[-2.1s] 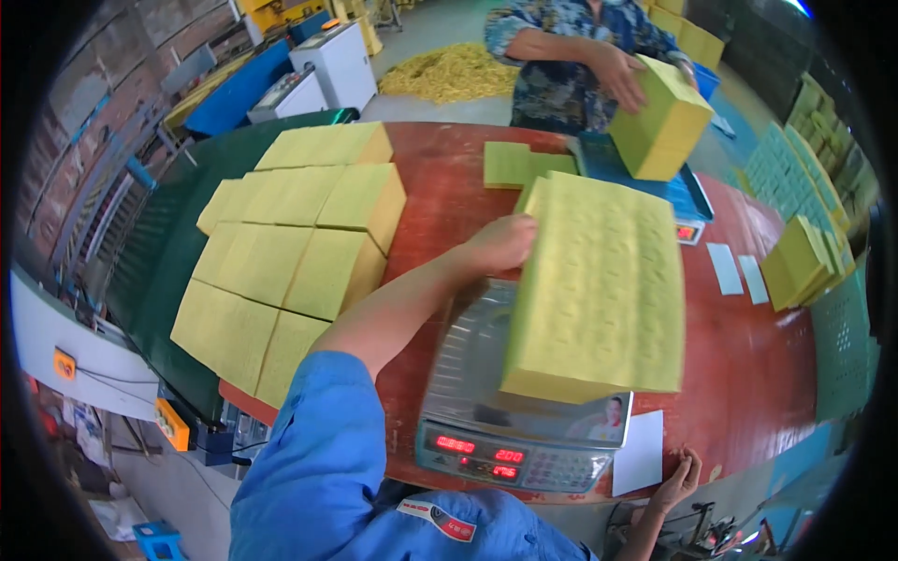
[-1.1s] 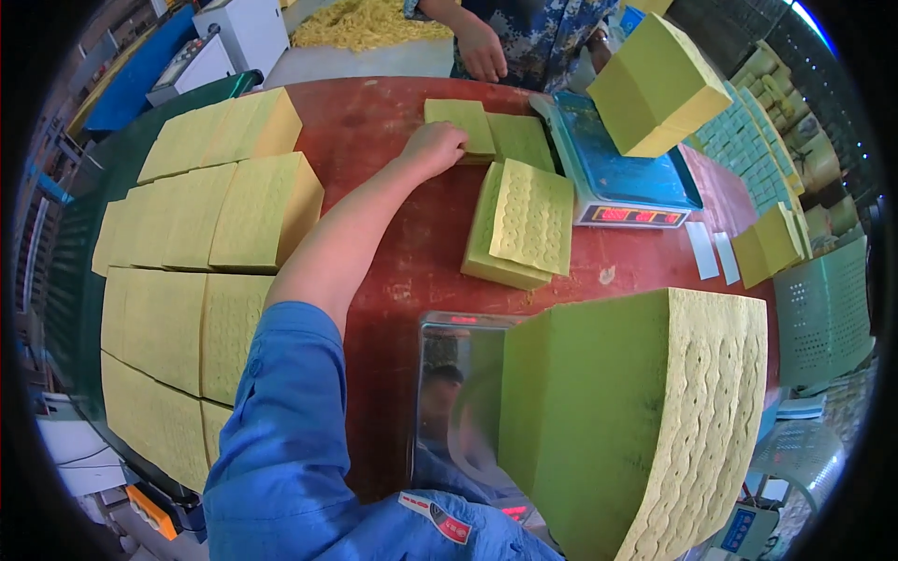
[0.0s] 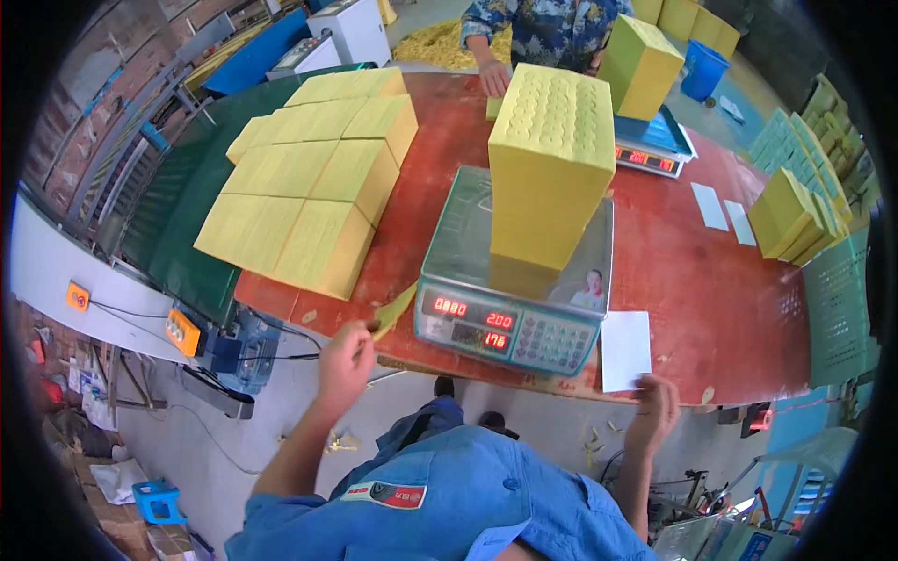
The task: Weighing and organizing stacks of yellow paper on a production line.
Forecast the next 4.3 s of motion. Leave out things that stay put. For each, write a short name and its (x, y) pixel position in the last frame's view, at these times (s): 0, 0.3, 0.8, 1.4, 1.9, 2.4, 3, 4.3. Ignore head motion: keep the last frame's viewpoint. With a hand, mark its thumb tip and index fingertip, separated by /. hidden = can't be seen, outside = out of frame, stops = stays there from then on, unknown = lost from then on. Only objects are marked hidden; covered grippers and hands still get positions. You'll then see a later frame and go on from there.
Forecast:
thin bunch of yellow sheets: (394, 310) (405, 369) (382, 367) (543, 64) (563, 108) (564, 111) hidden hidden
left hand: (369, 342)/(367, 340) (404, 414)/(405, 410) (355, 396)/(352, 375) (473, 72)/(465, 94) (514, 103)/(500, 115) (504, 104)/(490, 135) (334, 334)/(335, 359) (356, 204)/(383, 205)
right hand: (659, 386)/(644, 383) (465, 392)/(444, 394) (418, 392)/(421, 390) (609, 107)/(638, 66) (603, 126)/(615, 109) (622, 148)/(627, 132) (590, 375)/(583, 365) (587, 355)/(577, 348)

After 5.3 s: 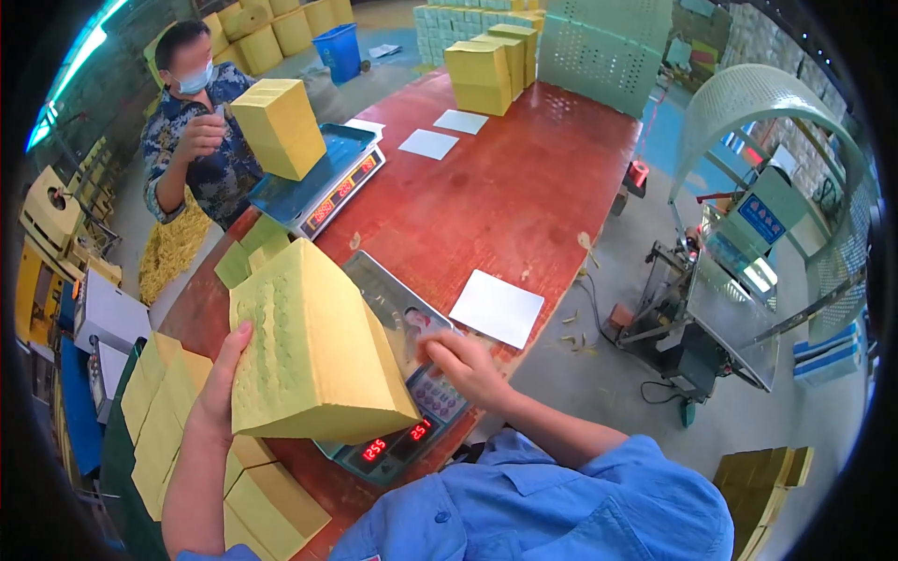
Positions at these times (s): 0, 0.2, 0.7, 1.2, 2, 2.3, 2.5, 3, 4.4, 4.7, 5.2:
tall yellow paper stack: (316, 351) (323, 348) (456, 245) (553, 114) (570, 66) (562, 69) stops
yellow paper block: (278, 511) (278, 511) (278, 511) (278, 511) (278, 511) (278, 511) (278, 511) (278, 511) (365, 545) (310, 441) (319, 329)
left hand: (245, 324)/(280, 320) (247, 324)/(281, 319) (412, 218)/(421, 229) (553, 90)/(546, 109) (562, 50)/(543, 69) (603, 128)/(583, 126) (572, 156)/(565, 159) (340, 508)/(338, 503) (353, 557)/(321, 542) (327, 452)/(305, 428) (306, 393)/(308, 361)
right hand: (429, 348)/(418, 348) (420, 393)/(408, 401) (531, 247)/(514, 267) (589, 147)/(586, 143) (591, 164)/(587, 156) (595, 165)/(587, 161) (597, 161)/(592, 158) (472, 315)/(457, 322) (409, 528)/(393, 525) (371, 437)/(335, 424) (308, 318)/(287, 313)

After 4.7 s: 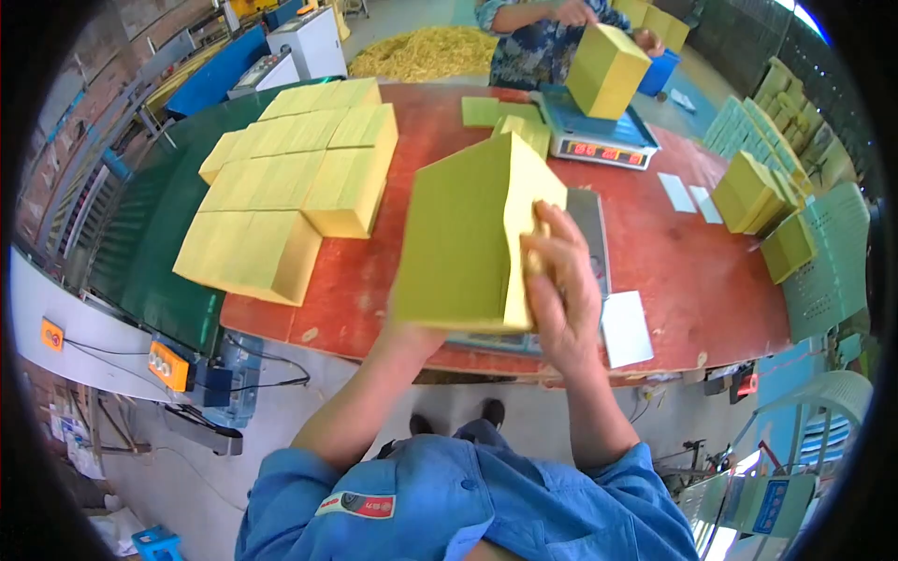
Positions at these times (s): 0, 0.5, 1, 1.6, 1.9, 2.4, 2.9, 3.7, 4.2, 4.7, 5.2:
yellow paper block: (474, 236) (533, 197) (526, 206) (526, 206) (526, 206) (526, 206) (526, 206) (526, 206) (526, 241) (528, 244) (526, 228)
yellow paper block: (345, 191) (345, 191) (341, 199) (356, 298) (343, 316) (333, 359) (411, 273) (537, 155) (545, 160) (543, 161) (551, 153)
left hand: (460, 259)/(458, 231) (465, 221)/(487, 208) (356, 180)/(318, 165) (353, 335)/(373, 291) (304, 368)/(312, 356) (314, 382)/(331, 368) (353, 321)/(362, 286) (524, 110)/(517, 128) (492, 117)/(503, 133) (489, 144)/(511, 151) (380, 318)/(407, 297)
right hand: (529, 276)/(525, 240) (546, 181)/(534, 164) (531, 216)/(524, 184) (367, 256)/(365, 231) (360, 311)/(368, 284) (359, 371)/(373, 328) (488, 277)/(473, 261) (582, 160)/(563, 161) (596, 172)/(577, 165) (588, 176)/(562, 174) (616, 359)/(592, 327)

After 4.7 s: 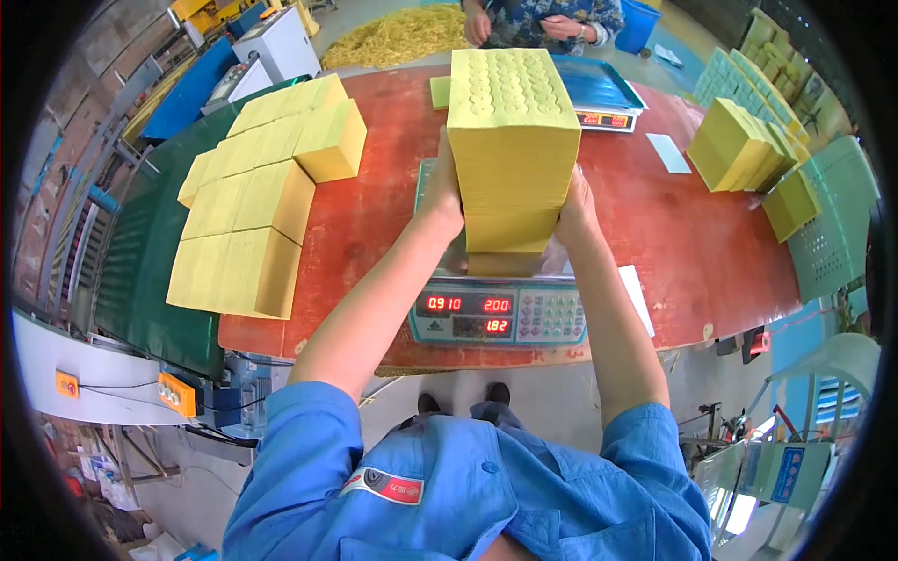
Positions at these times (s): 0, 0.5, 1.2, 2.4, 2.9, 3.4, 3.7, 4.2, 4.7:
yellow paper block: (509, 229) (506, 207) stops
thin bunch of yellow sheets: hidden hidden hidden (438, 88) (448, 90) (438, 94) (374, 203) (381, 358) (434, 166)
left hand: (450, 129)/(478, 132) (352, 337)/(379, 309) (371, 339)/(392, 324) (438, 113)/(437, 115) (451, 107)/(450, 107) (423, 99)/(420, 102) (365, 225)/(366, 220) (375, 399)/(360, 386) (364, 198)/(372, 212)
right hand: (564, 151)/(537, 150) (608, 354)/(582, 318) (595, 356)/(569, 328) (466, 295)/(444, 289) (468, 292)/(457, 283) (464, 297)/(465, 280) (425, 285)/(401, 291) (416, 380)/(397, 353) (514, 239)/(503, 224)

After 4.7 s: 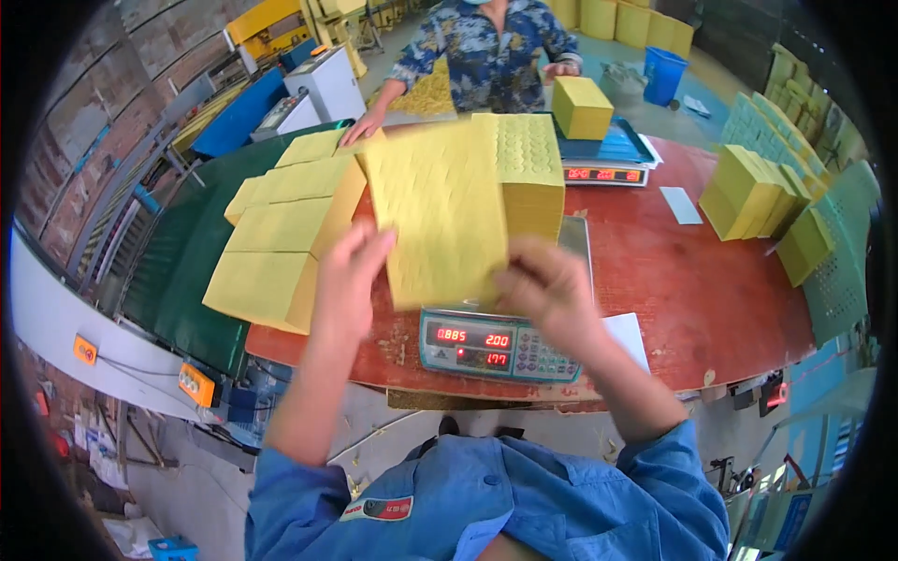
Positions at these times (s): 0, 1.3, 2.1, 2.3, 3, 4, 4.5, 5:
yellow paper block: (532, 233) (532, 233) (532, 233) (532, 233) (532, 233) (542, 289) (676, 321) (763, 302)
yellow paper block: (529, 168) (529, 168) (529, 168) (529, 168) (529, 168) (518, 222) (669, 269) (781, 260)
thin bunch of yellow sheets: (438, 213) (512, 152) hidden hidden hidden hidden hidden hidden
left hand: (386, 234)/(392, 246) (470, 148)/(458, 168) (328, 326)/(342, 354) (332, 335)/(350, 363) (393, 184)/(409, 189) (504, 190)/(519, 212) (676, 253)/(671, 271) (792, 255)/(773, 243)
right hand: (500, 275)/(492, 263) (557, 175)/(558, 154) (592, 335)/(580, 326) (593, 340)/(581, 331) (585, 267)/(574, 260) (546, 336)/(525, 329) (684, 350)/(660, 351) (784, 322)/(771, 318)

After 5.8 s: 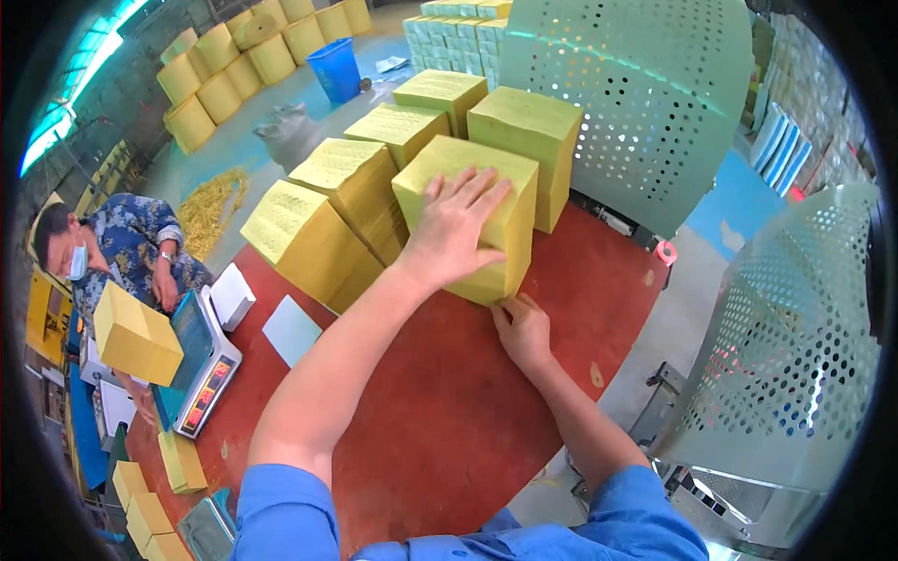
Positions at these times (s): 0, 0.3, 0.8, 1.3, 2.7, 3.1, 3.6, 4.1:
yellow paper block: (484, 272) (490, 252) (501, 246) (473, 242) stops
yellow paper block: (466, 203) (478, 182) (467, 173) (461, 195) stops
yellow paper block: outside outside outside outside outside outside outside (193, 547)
left hand: (496, 253)/(506, 182) (501, 223)/(514, 160) (496, 232)/(504, 166) (350, 551)/(317, 525) outside outside outside (207, 558)/(202, 543)
right hand: (497, 309)/(501, 309) (505, 289)/(507, 287) (478, 303)/(485, 272) (437, 420)/(430, 410) outside outside unknown

